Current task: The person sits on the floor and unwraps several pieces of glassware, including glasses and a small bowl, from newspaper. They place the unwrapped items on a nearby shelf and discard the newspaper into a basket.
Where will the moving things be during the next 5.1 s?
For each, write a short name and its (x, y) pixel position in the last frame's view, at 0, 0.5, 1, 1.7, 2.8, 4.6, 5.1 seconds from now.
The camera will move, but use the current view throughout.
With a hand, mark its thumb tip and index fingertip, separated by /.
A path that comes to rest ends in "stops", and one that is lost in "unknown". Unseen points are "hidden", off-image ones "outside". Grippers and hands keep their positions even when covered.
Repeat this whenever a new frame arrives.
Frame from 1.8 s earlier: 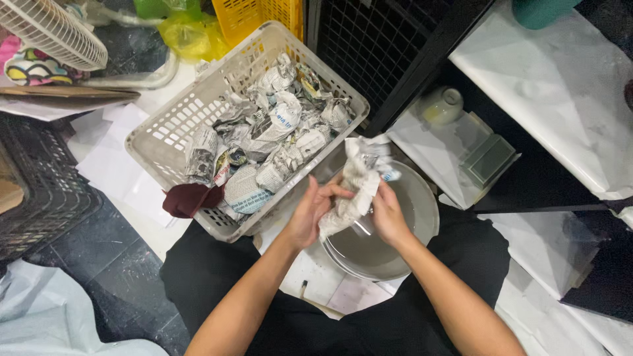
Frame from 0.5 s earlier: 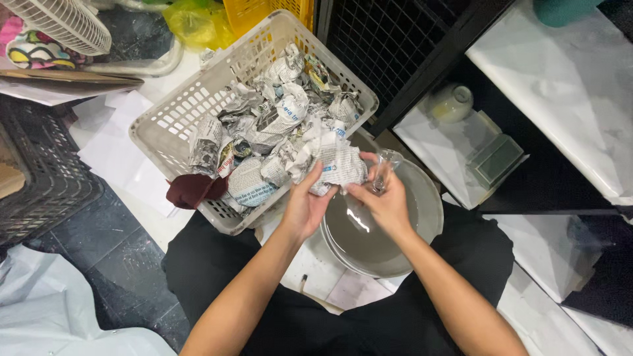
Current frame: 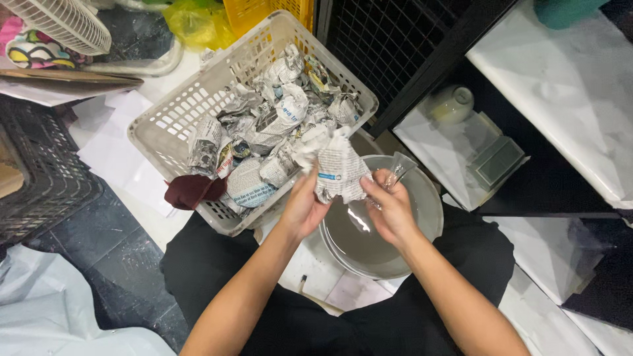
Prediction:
small clear glass vase: (393, 176) (381, 178) (379, 177) (384, 163) outside (613, 18) hidden
newspaper sheet with blue print: (336, 168) (348, 181) (343, 188) (355, 189) (362, 213) (364, 215) (275, 150)
left hand: (316, 165)/(331, 157) (342, 184)/(339, 175) (332, 189)/(343, 169) (350, 188)/(354, 182) (361, 213)/(368, 207) (359, 216)/(365, 204) (278, 151)/(286, 142)
right hand: (364, 180)/(378, 184) (355, 194)/(368, 191) (356, 188)/(368, 187) (386, 166)/(393, 148) outside unknown

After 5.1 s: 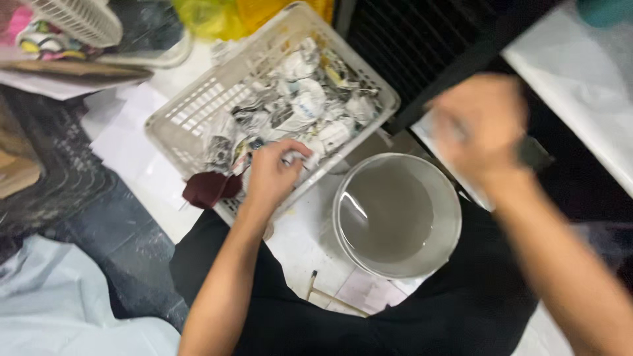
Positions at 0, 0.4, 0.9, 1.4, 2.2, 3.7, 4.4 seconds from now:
newspaper sheet with colour photos: hidden hidden hidden hidden (337, 196) (364, 177) (362, 171)
left hand: (298, 159)/(307, 150) (237, 121)/(243, 101) (252, 132)/(255, 115) (256, 142)/(256, 134) (321, 204)/(324, 183) (350, 193)/(350, 176) (343, 178)/(355, 175)
right hand: (448, 113)/(448, 112) (313, 156)/(311, 141) (312, 146)/(313, 138) (315, 149)/(314, 141) (341, 218)/(346, 176) (395, 186)/(392, 170) (372, 212)/(380, 206)

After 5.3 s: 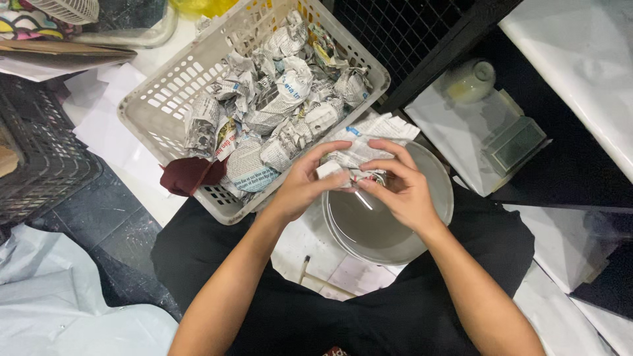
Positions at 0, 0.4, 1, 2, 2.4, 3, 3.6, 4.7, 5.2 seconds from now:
small clear glass vase: hidden hidden hidden hidden (388, 176) (382, 214) (381, 224) (385, 218) (389, 181)
newspaper sheet with colour photos: (364, 151) (360, 154) (355, 162) (341, 165) (359, 187) (345, 184) (346, 181) (350, 194) (351, 190)
left hand: (343, 175)/(349, 148) (351, 190)/(351, 146) (331, 162)/(343, 155) (339, 173)/(341, 158) (336, 188)/(345, 183) (326, 160)/(340, 164) (348, 188)/(349, 161) (345, 207)/(359, 194) (362, 202)/(366, 177)
right hand: (364, 185)/(363, 167) (373, 174)/(383, 139) (380, 166)/(380, 151) (384, 172)/(373, 162) (409, 161)/(399, 154) (395, 168)/(382, 165) (366, 184)/(361, 181) (381, 185)/(373, 169) (399, 165)/(385, 166)

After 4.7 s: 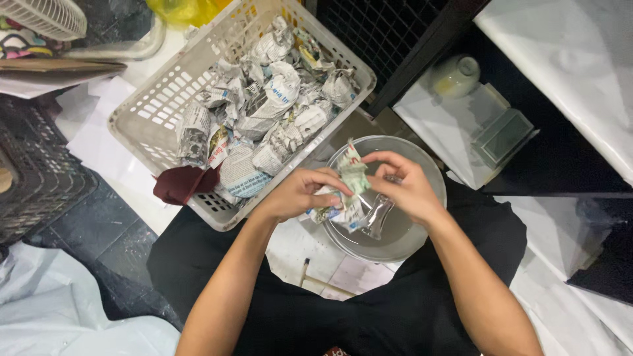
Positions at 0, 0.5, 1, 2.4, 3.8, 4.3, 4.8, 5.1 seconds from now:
small clear glass vase: (378, 215) (379, 178) (482, 147) outside hidden hidden hidden hidden
newspaper sheet with colour photos: (343, 193) (345, 188) (361, 199) (372, 188) hidden hidden hidden hidden
left hand: (338, 206)/(351, 192) (356, 200)/(359, 175) (363, 198)/(366, 193) (375, 180)/(372, 183) (172, 116)/(167, 111) (191, 108)/(190, 104) (200, 103)/(199, 100) (202, 100)/(200, 97)
right hand: (373, 182)/(364, 166) (389, 161)/(376, 163) (460, 166)/(467, 124) (597, 37)/outside (235, 153)/(235, 150) (275, 71)/(294, 67) (280, 62)/(294, 55) (275, 56)/(288, 33)

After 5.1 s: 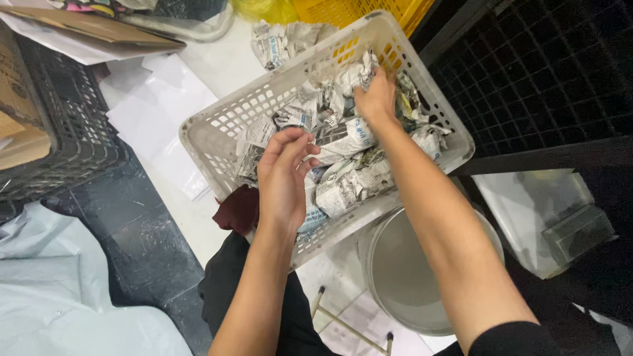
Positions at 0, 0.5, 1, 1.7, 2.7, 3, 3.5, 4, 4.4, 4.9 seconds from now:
newspaper wrap with green and yellow print: (408, 97) (408, 97) (408, 97) (405, 98) (400, 256) (413, 253) (420, 265) (419, 255) (409, 234) (403, 232)
left hand: (301, 138)/(299, 133) (291, 135)/(290, 128) (289, 134)/(287, 127) (345, 155)/(345, 143) (395, 220)/(418, 218) (400, 241)/(411, 224) (395, 268)/(409, 248) (407, 255)/(426, 255) (398, 250)/(407, 235) (394, 244)/(402, 229)
right hand: (358, 88)/(378, 68) (337, 122)/(341, 93) (313, 197)/(315, 180) (408, 122)/(411, 113) (418, 270)/(420, 261) (440, 255)/(436, 257) (471, 248)/(463, 248) (445, 233)/(440, 221) (454, 220)/(432, 213) (428, 236)/(415, 229)

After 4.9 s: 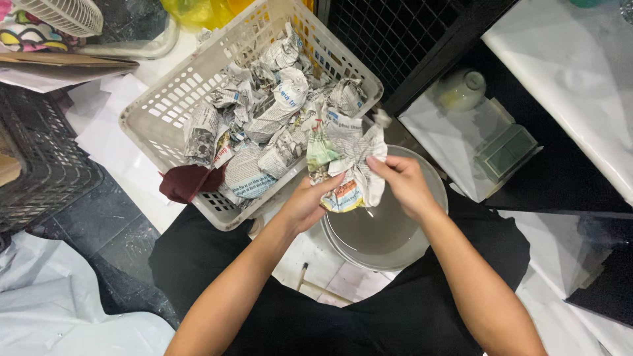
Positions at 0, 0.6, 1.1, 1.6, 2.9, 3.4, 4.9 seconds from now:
newspaper wrap with green and yellow print: (346, 164) (350, 148) (350, 153) (347, 144) (347, 150) (340, 144) (326, 137)
small white bowl: hidden hidden hidden (340, 171) (352, 183) hidden (375, 158)
left hand: (340, 175)/(348, 164) (336, 173)/(339, 159) (332, 171)/(339, 154) (331, 169)/(335, 151) (338, 181)/(333, 142) (327, 168)/(325, 160) (334, 188)/(336, 164)
right hand: (369, 163)/(362, 163) (370, 164)/(362, 168) (370, 164)/(377, 150) (357, 190)/(364, 159) (363, 178)/(362, 175) (356, 186)/(357, 176) (396, 148)/(390, 154)

